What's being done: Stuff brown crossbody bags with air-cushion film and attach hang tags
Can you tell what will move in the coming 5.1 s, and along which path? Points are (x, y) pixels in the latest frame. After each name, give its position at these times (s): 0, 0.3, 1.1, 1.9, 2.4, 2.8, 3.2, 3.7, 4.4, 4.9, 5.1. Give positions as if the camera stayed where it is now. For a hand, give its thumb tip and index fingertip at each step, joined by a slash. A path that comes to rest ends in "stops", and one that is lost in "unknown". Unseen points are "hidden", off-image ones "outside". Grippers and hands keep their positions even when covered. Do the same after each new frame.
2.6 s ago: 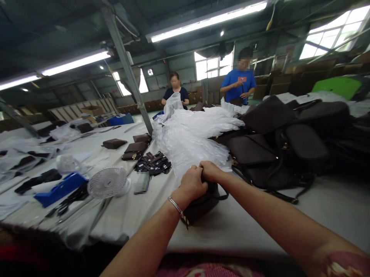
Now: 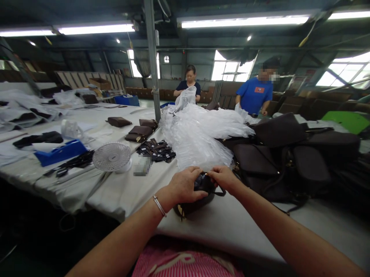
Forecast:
left hand: (206, 194)/(205, 172) (201, 194)/(202, 178) (195, 194)/(191, 179) (189, 194)/(187, 191) (193, 191)/(193, 179) (179, 184)/(180, 184) (181, 182)/(182, 182) (186, 186)/(185, 185) (179, 189)/(178, 188) (175, 179)/(173, 187) (175, 179)/(171, 188)
right hand: (209, 173)/(210, 177) (208, 174)/(208, 178) (194, 181)/(197, 185) (196, 184)/(198, 186) (194, 185)/(191, 184) (206, 181)/(203, 178) (222, 188)/(218, 183) (211, 166)/(208, 163) (206, 171)/(202, 168) (206, 183)/(200, 176) (189, 202)/(181, 190)

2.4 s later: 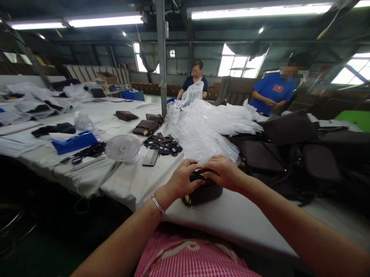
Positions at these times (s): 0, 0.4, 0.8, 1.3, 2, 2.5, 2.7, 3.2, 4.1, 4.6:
small brown crossbody bag: (203, 189) (201, 189) (204, 188) (209, 187) (202, 185) (203, 183) (204, 182) (204, 182) (207, 186) (202, 186)
left hand: (202, 181)/(202, 169) (188, 173)/(189, 174) (190, 172)/(191, 173) (195, 175)/(194, 175) (189, 178)/(188, 178) (184, 169)/(183, 176) (184, 170)/(181, 177) (185, 174)/(186, 174) (196, 187)/(200, 169) (195, 182)/(195, 166)
right hand: (204, 175)/(200, 174) (214, 173)/(211, 170) (228, 180)/(225, 175) (220, 158)/(217, 156) (215, 163)/(211, 160) (215, 173)/(209, 167) (198, 190)/(191, 179) (195, 186)/(188, 177) (198, 189)/(194, 182) (206, 176)/(211, 180)

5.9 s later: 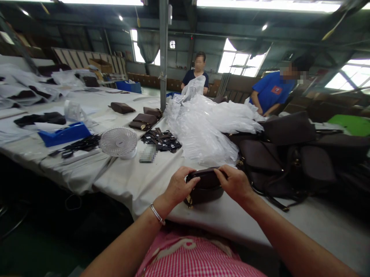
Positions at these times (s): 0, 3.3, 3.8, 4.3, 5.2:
small brown crossbody bag: (205, 187) (212, 170) stops

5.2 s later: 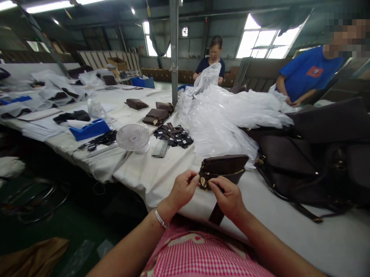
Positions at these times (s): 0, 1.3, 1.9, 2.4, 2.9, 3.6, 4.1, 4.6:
small brown crossbody bag: (223, 171) (221, 166) (217, 165) (227, 160) (230, 163) (225, 165) stops
black hang tag with string: (217, 215) (212, 205) (213, 206) (224, 207) (221, 191) (212, 200) stops
left hand: (200, 177)/(201, 180) (204, 173)/(207, 168) (203, 173)/(208, 169) (209, 167)/(208, 168) (219, 163)/(220, 170) (205, 181)/(203, 183) (205, 184)/(204, 187) (205, 184)/(205, 187)
right hand: (211, 183)/(208, 186) (209, 172)/(205, 170) (208, 173)/(206, 173) (213, 171)/(209, 168) (225, 179)/(218, 170) (206, 182)/(203, 180) stops

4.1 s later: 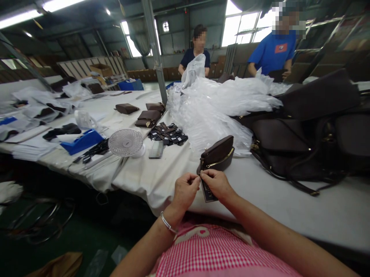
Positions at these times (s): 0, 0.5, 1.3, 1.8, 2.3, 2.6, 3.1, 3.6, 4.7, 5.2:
black hang tag with string: (209, 192) (209, 192) (209, 192) (210, 191) (210, 191) (211, 192) (213, 187) (211, 173) (206, 166) (199, 172)
left hand: (200, 178)/(200, 180) (201, 178)/(201, 181) (199, 177)/(198, 182) (204, 171)/(202, 174) (203, 171)/(200, 174) (201, 171)/(199, 173) (203, 176)/(199, 181) (203, 173)/(200, 176) (198, 173)/(195, 175) (196, 178)/(193, 178)
right hand: (201, 174)/(199, 177) (201, 174)/(199, 176) (203, 175)/(200, 176) (203, 175)/(200, 176) (202, 174)/(200, 177) (203, 175)/(200, 176) (209, 178)/(208, 166) (212, 170)/(212, 171) (203, 164)/(202, 177) unknown

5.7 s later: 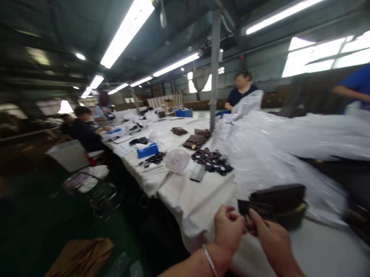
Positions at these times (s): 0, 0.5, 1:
black hang tag with string: (254, 209) (257, 208) (210, 210)
left hand: (248, 216)/(237, 210) (244, 204)/(242, 208) (207, 211)/(202, 215)

